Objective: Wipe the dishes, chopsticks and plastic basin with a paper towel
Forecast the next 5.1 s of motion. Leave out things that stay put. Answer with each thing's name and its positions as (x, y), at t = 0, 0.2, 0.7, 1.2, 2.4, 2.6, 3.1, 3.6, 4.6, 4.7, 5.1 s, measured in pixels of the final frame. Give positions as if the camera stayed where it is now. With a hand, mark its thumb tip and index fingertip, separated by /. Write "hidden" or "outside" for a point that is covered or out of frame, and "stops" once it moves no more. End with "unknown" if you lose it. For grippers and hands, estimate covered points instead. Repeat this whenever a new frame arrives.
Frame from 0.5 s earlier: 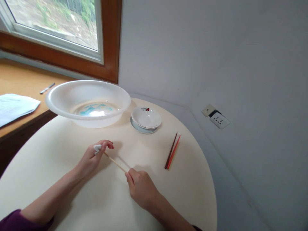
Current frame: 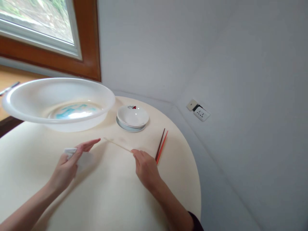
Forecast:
white paper towel: (77, 156) (78, 156) (80, 157) (79, 157) (79, 156) (82, 159) (87, 164) (87, 166) (162, 160) (169, 165) (173, 167)
light wooden chopstick: (120, 146) (155, 133) (166, 152) (166, 154) (155, 147) (151, 143) (151, 142) (149, 145) stops
bunch of red and brown chopsticks: (161, 146) (161, 146) (161, 146) (161, 146) (154, 144) (151, 140) (152, 140) (149, 142) stops
left hand: (87, 144)/(97, 141) (87, 143)/(96, 142) (86, 143)/(93, 141) (86, 142)/(93, 141) (89, 144)/(96, 146) (91, 144)/(95, 149) (90, 147)/(94, 146) (95, 147)/(100, 146) (105, 156)/(101, 161) (103, 154)/(99, 158) (95, 155)/(89, 162)
right hand: (137, 155)/(131, 154) (158, 143)/(153, 141) (172, 145)/(167, 144) (171, 149)/(165, 146) (158, 148)/(152, 143) (155, 143)/(150, 138) (155, 143)/(150, 137) (146, 144)/(142, 140) (165, 149)/(164, 154) (171, 153)/(172, 157) (182, 152)/(182, 148)

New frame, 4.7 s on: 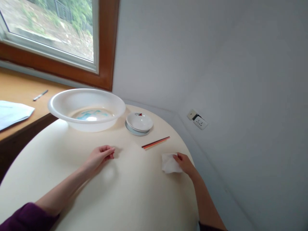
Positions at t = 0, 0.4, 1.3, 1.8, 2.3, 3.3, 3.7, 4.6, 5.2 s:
stack of white dishes with red motif: (140, 123) (140, 123) (140, 123) (140, 123) (140, 123) (140, 121) (157, 116) (165, 126) (163, 126)
left hand: (118, 149)/(114, 153) (112, 149)/(107, 155) (90, 184)/(102, 162) (91, 184)/(102, 163) (105, 161)/(105, 163) (120, 138)/(114, 141) stops
right hand: (173, 155)/(174, 159) (182, 156)/(182, 152) (132, 183)/(129, 165) unknown

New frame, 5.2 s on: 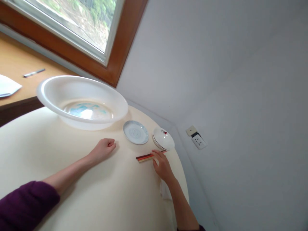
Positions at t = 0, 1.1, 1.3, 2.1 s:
light wooden chopstick: (150, 158) (133, 156) (136, 156) (142, 155)
bunch of red and brown chopsticks: (150, 155) (135, 155) (137, 156) (143, 154)
left hand: (115, 144)/(107, 146) (121, 154)/(119, 153) (119, 154)/(118, 154) (121, 154)/(119, 156)
right hand: (154, 160)/(150, 153) (124, 156)/(123, 152) stops

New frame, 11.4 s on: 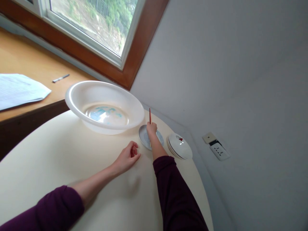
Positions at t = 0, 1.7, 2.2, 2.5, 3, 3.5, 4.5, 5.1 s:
white paper towel: (194, 202) (194, 202) (194, 202) hidden hidden hidden (177, 191) (194, 96)
left hand: (141, 154)/(138, 149) (140, 155)/(138, 150) (140, 155)/(138, 150) (140, 155)/(138, 150) (140, 155)/(139, 150) (139, 155)/(138, 152) (128, 160)/(125, 161) (120, 159)/(117, 161)

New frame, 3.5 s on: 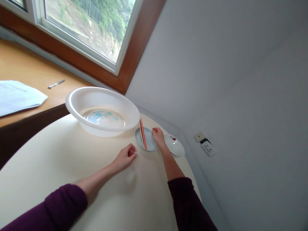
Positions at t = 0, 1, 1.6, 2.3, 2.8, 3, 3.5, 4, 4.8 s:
white paper towel: hidden (171, 186) (180, 100) (105, 117) stops
left hand: (136, 154)/(135, 152) (125, 160)/(123, 161) (118, 159)/(115, 160) (119, 155)/(115, 157) (118, 160)/(113, 166) (118, 182)/(117, 171) (106, 211)/(112, 180) (105, 210)/(112, 180) (84, 117)/(75, 123)
right hand: (152, 129)/(152, 129) (172, 190)/(170, 188) (179, 108)/(177, 104) (154, 158)/(153, 159) (169, 184)/(168, 187) (165, 195)/(164, 188) (150, 213)/(149, 190) unknown

